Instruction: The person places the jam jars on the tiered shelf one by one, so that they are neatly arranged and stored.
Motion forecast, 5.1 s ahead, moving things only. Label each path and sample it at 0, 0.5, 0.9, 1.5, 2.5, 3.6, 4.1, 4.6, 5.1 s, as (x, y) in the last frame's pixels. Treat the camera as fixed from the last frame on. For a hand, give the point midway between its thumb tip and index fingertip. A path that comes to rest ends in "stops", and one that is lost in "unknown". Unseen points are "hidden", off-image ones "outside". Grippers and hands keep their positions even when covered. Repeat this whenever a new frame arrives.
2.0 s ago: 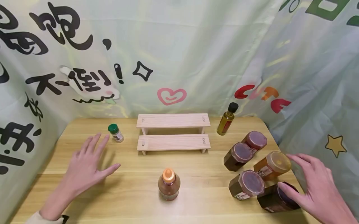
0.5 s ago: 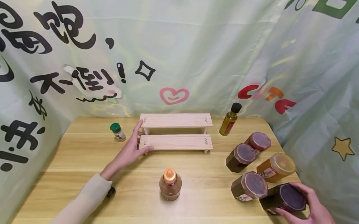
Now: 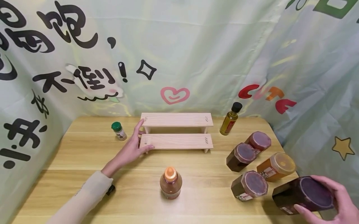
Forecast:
dark purple jam jar with purple label: (302, 196) (310, 180) (294, 157) (259, 133) (209, 114) (173, 109) (170, 110) stops
right hand: (310, 192) (320, 175) (306, 155) (265, 130) (211, 109) (173, 104) (169, 104) (170, 102) (181, 105)

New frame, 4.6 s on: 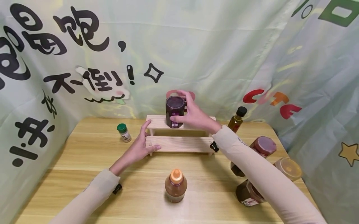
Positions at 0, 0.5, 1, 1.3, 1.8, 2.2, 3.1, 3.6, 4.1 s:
right hand: (176, 104) (187, 107) (208, 110) (219, 114) (241, 128) (258, 145) (266, 187) (261, 191) (260, 191)

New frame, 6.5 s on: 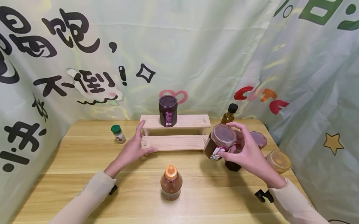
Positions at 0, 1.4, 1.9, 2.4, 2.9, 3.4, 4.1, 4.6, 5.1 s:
dark red jam jar with white and pink label: (220, 142) (198, 113) (194, 110) stops
right hand: (227, 139) (204, 109) (199, 106) (198, 106) (197, 106) (209, 106) (235, 108) (256, 119) (274, 134)

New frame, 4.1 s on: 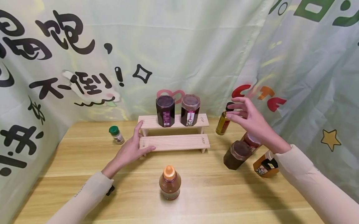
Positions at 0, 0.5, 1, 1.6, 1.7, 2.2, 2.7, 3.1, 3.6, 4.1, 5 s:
orange jam jar: (268, 166) (268, 166) (268, 166) (268, 166) (268, 166) (274, 166) (275, 165) (276, 166) (274, 166) (279, 160) (267, 150)
right hand: (232, 106) (253, 117) (271, 132) (283, 148) (283, 150) (279, 160) (279, 161) (280, 161) (280, 161) (285, 156) (271, 142)

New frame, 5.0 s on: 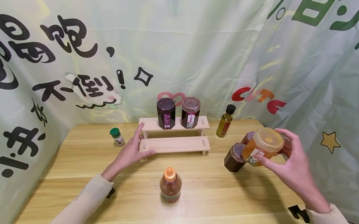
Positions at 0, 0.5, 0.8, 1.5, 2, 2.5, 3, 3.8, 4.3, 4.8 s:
orange jam jar: (263, 147) (243, 142) (228, 139) (201, 136) (178, 137) (166, 138) (158, 139) (152, 137) stops
right hand: (271, 144) (250, 137) (234, 136) (205, 133) (182, 134) (171, 136) (162, 137) (158, 138) (157, 137) (161, 138)

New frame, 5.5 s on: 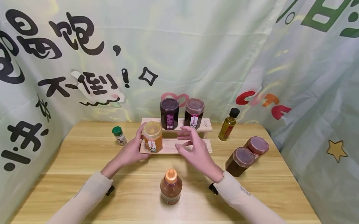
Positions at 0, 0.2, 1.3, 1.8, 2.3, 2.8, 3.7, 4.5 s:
red jam jar: (256, 147) (256, 147) (256, 147) (256, 147) (256, 147) (256, 147) (256, 148) (262, 152)
right hand: (181, 137) (188, 136) (240, 130) (259, 131) (266, 136) (265, 141) (262, 148) (266, 148)

